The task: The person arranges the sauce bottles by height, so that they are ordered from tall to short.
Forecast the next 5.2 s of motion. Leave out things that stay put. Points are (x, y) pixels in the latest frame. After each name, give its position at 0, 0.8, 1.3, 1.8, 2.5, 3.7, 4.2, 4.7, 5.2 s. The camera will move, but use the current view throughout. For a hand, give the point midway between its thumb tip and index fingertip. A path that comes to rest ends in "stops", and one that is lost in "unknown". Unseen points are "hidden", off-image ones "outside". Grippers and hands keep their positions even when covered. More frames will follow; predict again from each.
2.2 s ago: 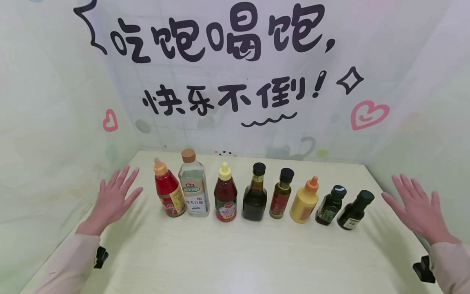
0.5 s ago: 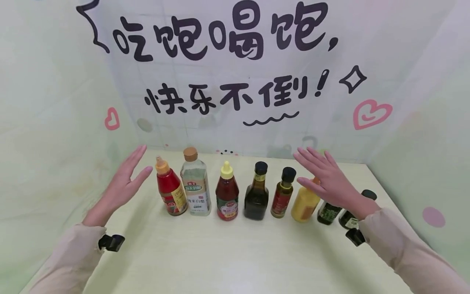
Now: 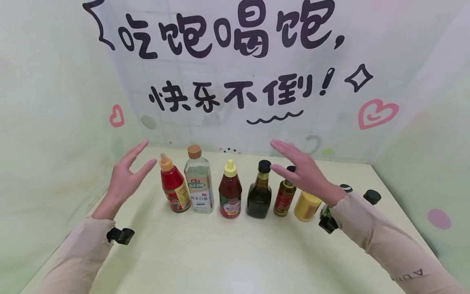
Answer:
clear vinegar bottle with brown cap: (199, 181) (199, 181) (199, 181) (199, 181) (199, 181) (199, 181) (200, 176) (195, 158) (196, 157)
left hand: (149, 151) (156, 153) (160, 155) (168, 159) (172, 164) stops
right hand: (273, 156) (226, 138) (204, 134) (192, 144) (189, 153) (189, 154) (189, 147) (185, 127) (187, 128)

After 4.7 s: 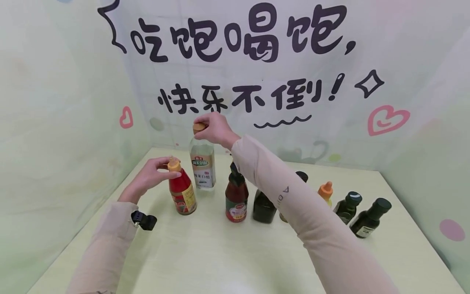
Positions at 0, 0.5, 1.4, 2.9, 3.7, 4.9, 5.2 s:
right hand: (193, 130) (195, 131) (196, 133) (198, 128) (213, 122) (262, 153) (264, 165)

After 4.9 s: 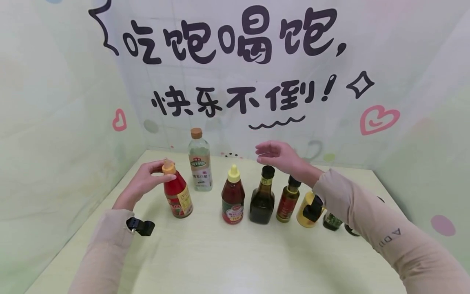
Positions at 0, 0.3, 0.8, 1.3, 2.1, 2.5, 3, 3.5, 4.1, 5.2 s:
red sauce bottle with orange nozzle cap: (176, 191) (176, 191) (176, 191) (176, 191) (176, 191) (176, 191) (176, 191) (180, 190) (189, 189) (204, 181)
left hand: (173, 169) (173, 169) (173, 169) (172, 169) (173, 169) (171, 168) (171, 169) (175, 167) (187, 166) (203, 157)
right hand: (258, 154) (260, 165) (261, 174) stops

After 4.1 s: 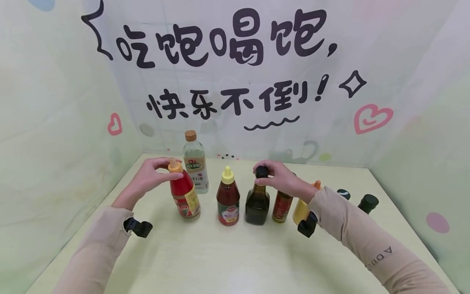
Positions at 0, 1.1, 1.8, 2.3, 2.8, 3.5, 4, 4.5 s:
red sauce bottle with orange nozzle cap: (184, 191) (198, 183) (210, 175) (216, 173) (217, 171) (220, 169) stops
left hand: (181, 168) (197, 159) (212, 152) (220, 152) (221, 151) (224, 151) stops

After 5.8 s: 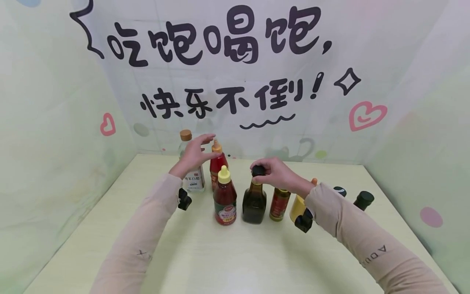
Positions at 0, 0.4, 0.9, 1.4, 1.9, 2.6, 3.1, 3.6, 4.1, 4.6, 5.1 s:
dark red ketchup bottle with yellow cap: (225, 198) (225, 198) (225, 198) (225, 198) (225, 198) (225, 199) (225, 199) (225, 198) (224, 199) (227, 189) (232, 184)
left hand: (218, 144) (214, 144) (219, 160) (227, 173) (232, 178) (231, 179) (230, 178) (231, 178) (230, 177) (234, 165) (239, 161)

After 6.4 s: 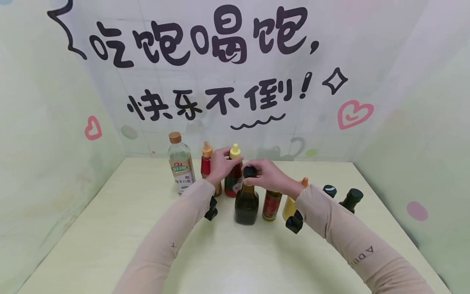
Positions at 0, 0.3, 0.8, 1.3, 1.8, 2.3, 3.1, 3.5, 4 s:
dark square glass bottle with black cap: (247, 200) (247, 200) (247, 200) (247, 200) (247, 200) (248, 199) (251, 186) (256, 180) (259, 176)
right hand: (244, 178) (244, 178) (243, 178) (244, 178) (243, 178) (244, 177) (251, 161) (257, 154) (260, 150)

